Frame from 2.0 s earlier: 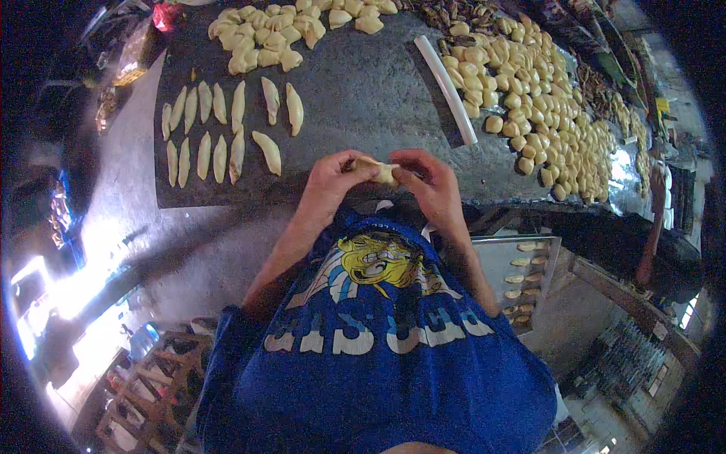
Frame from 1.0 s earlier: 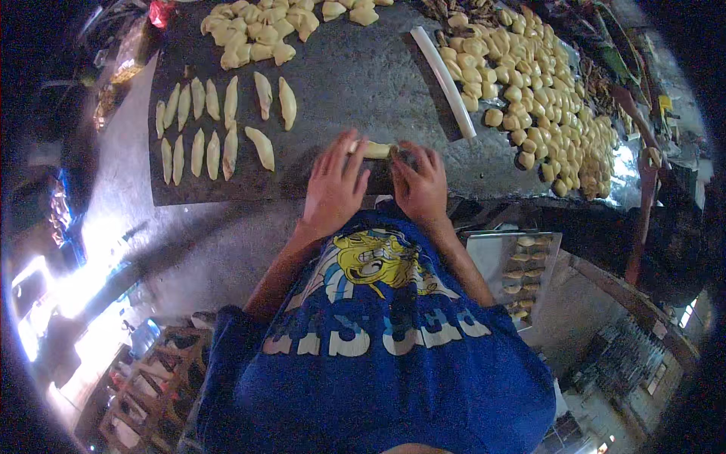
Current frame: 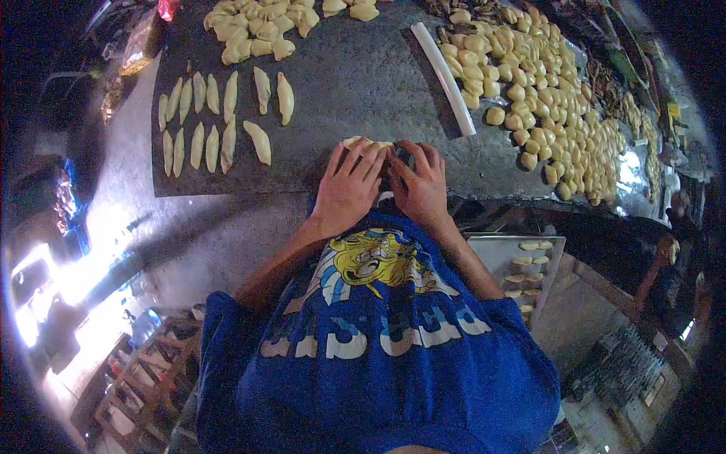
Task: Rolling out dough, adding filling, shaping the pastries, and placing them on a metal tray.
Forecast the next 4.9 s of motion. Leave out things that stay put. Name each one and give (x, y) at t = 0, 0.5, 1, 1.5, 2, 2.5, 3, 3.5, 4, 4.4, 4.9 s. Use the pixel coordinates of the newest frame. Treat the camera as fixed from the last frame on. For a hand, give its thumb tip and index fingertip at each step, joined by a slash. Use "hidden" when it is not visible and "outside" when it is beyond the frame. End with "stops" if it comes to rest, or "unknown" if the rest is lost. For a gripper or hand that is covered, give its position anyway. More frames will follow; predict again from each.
white rolling pin: (447, 77) (447, 77) (445, 76) (408, 104) (360, 147) (372, 125) (378, 110) (366, 138) (383, 106) (378, 114) (367, 147)
left hand: (377, 182)/(385, 151) (371, 183)/(379, 153) (374, 186)/(383, 152) (344, 177)/(335, 135) (340, 156)/(336, 114) (359, 100)/(346, 61) (360, 81)/(360, 55) (340, 137)/(344, 107) (372, 68)/(370, 34) (360, 83)/(352, 47) (339, 151)/(339, 124)
right hand: (394, 174)/(390, 153) (397, 171)/(392, 149) (420, 137)/(428, 112) (442, 143)/(446, 123) (397, 165)/(391, 137) (396, 107)/(420, 80) (411, 117)/(405, 87) (394, 157)/(397, 125) (411, 82)/(433, 58) (413, 132)/(409, 110) (404, 175)/(404, 142)

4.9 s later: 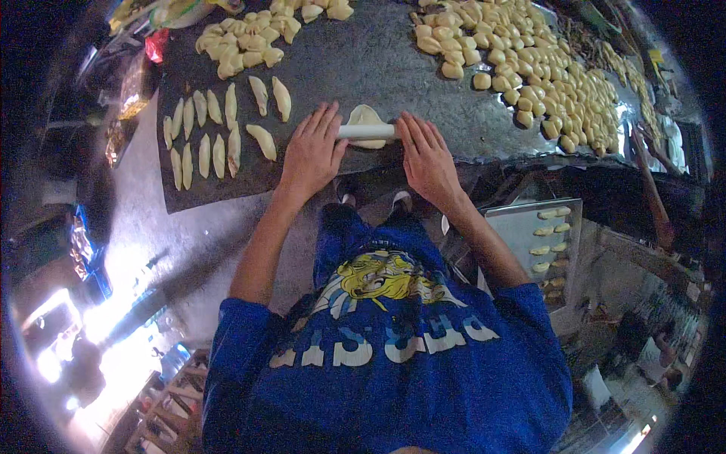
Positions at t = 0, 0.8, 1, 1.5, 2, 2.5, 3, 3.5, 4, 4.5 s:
white rolling pin: (368, 132) (364, 138) (359, 136) (364, 141) (358, 144) (414, 90) (413, 97) (423, 54) (424, 47) (424, 47)
filled dough piece: (365, 120) (365, 120) (365, 120) (365, 120) (365, 120) (367, 131) (366, 127) (365, 106) (361, 85) (319, 55)
left hand: (342, 139)/(338, 115) (332, 148)/(334, 126) (329, 146)/(330, 118) (334, 153)/(331, 131) (330, 158)/(331, 135) (351, 159)/(348, 133) (346, 144)/(340, 127) (330, 74)/(320, 55) (293, 39)/(279, 22) (232, 132)/(219, 114)
right hand: (409, 153)/(401, 119) (413, 147)/(398, 123) (413, 145)/(396, 122) (413, 149)/(400, 123) (411, 149)/(394, 126) (456, 117)/(453, 97) (399, 136)/(398, 128) (401, 76)/(409, 62) (378, 83)/(373, 68) (321, 63)/(330, 55)

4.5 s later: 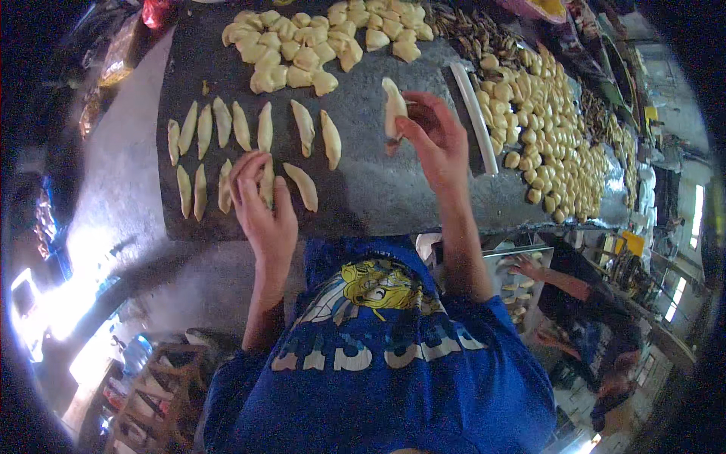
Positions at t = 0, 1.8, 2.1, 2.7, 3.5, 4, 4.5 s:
filled dough piece: (394, 113) (359, 114) stops
filled dough piece: hidden (440, 211) outside outside (392, 212) (365, 175) (337, 181)
left hand: (277, 178)/(266, 154) (471, 230)/(477, 208) (362, 179)/(343, 125) (313, 161)/(317, 145) (371, 215)/(374, 208) (348, 173)/(359, 165) (325, 184)/(338, 165)
right hand: (395, 125)/(399, 111) (475, 221)/(455, 200) outside outside (406, 212)/(392, 213) (449, 58)/(450, 51) (453, 28)/(449, 25)

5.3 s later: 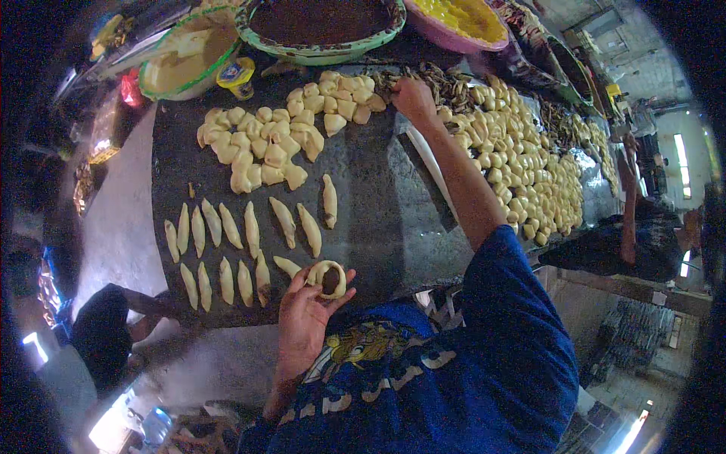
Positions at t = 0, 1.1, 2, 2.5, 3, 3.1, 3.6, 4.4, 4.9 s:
filled dough piece: (327, 279) (398, 288) (402, 289) (426, 297) (468, 338) (468, 335) (418, 298) (420, 290) (433, 299)
brown filling strip: (395, 87) (398, 285) hidden hidden hidden hidden hidden hidden hidden
left hand: (317, 286)/(326, 263) (375, 282)/(388, 261) (402, 291)/(404, 278) (419, 302)/(421, 290) (463, 339)/(465, 328) (462, 339)/(462, 326) (403, 293)/(410, 285) (396, 295)/(404, 280) (417, 309)/(418, 295)
right hand: (396, 94)/(398, 89) (424, 283)/(415, 286) (416, 284)/(417, 275) (440, 296)/(439, 292) (482, 333)/(487, 325) (482, 330)/(486, 321) (438, 294)/(436, 284) (437, 283)/(433, 274) (450, 289)/(446, 280)

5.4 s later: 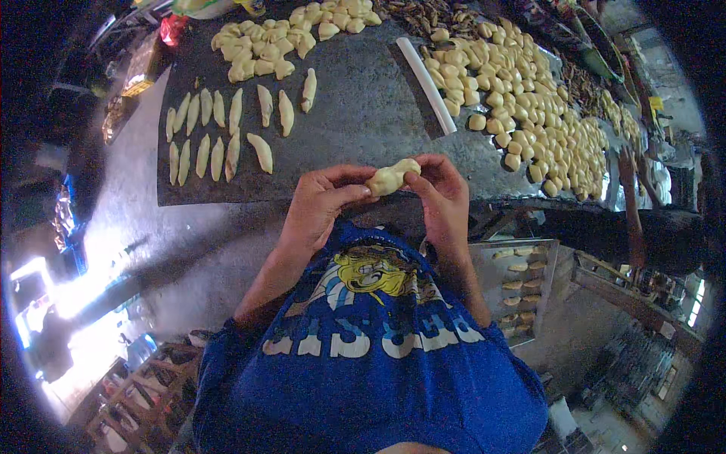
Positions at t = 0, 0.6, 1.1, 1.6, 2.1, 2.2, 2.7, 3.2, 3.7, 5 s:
white rolling pin: (429, 84) (429, 84) (429, 84) (429, 84) (429, 84) (429, 84) (429, 84) (388, 104) (355, 163) (363, 145)
filled dough piece: (392, 177) (392, 177) (392, 176) (384, 172) (365, 166) stops
left hand: (364, 189)/(372, 173) (366, 187)/(373, 169) (372, 184)/(373, 171) (359, 174)/(358, 164) (344, 177)/(344, 165) (345, 178)/(345, 165) (334, 186)/(338, 170) (336, 193)/(333, 171) (332, 200)/(323, 165) (336, 135)/(323, 103)
right hand: (408, 176)/(412, 161) (405, 180)/(412, 167) (407, 180)/(412, 169) (412, 173)/(408, 169) (395, 174)/(398, 162) (391, 182)/(390, 165) (400, 176)/(399, 155) (423, 136)/(422, 116) (394, 181)/(372, 156) (399, 155)/(392, 133)

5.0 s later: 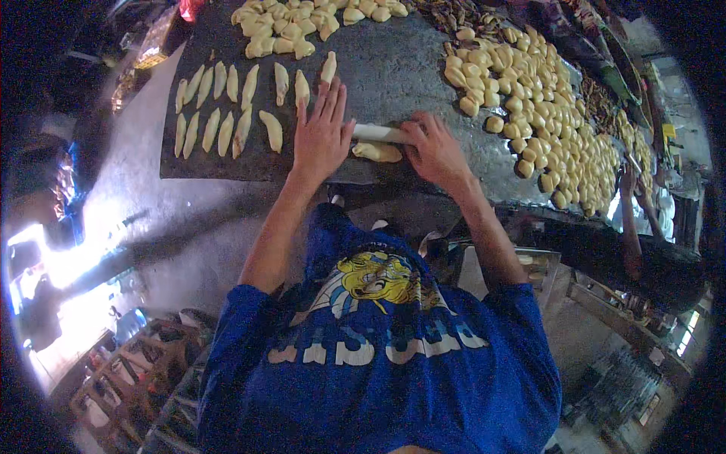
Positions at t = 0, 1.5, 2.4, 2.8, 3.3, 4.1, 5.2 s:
white rolling pin: (378, 134) (362, 160) (362, 154) (362, 163) (405, 119) (425, 71) (434, 53)
filled dough piece: (377, 152) (377, 152) (377, 152) (377, 152) (373, 158) (369, 129) (303, 132)
left hand: (351, 120)/(341, 86) (334, 174)/(334, 144) (330, 168)/(332, 140) (335, 175)/(337, 149) (354, 178)/(353, 166) (337, 96)/(323, 74) (248, 180)/(228, 163)
right hand: (413, 148)/(409, 125) (417, 167)/(404, 150) (412, 166)/(404, 149) (422, 171)/(409, 153) (411, 166)/(407, 151) (407, 97)/(419, 87) (322, 125)/(330, 121)

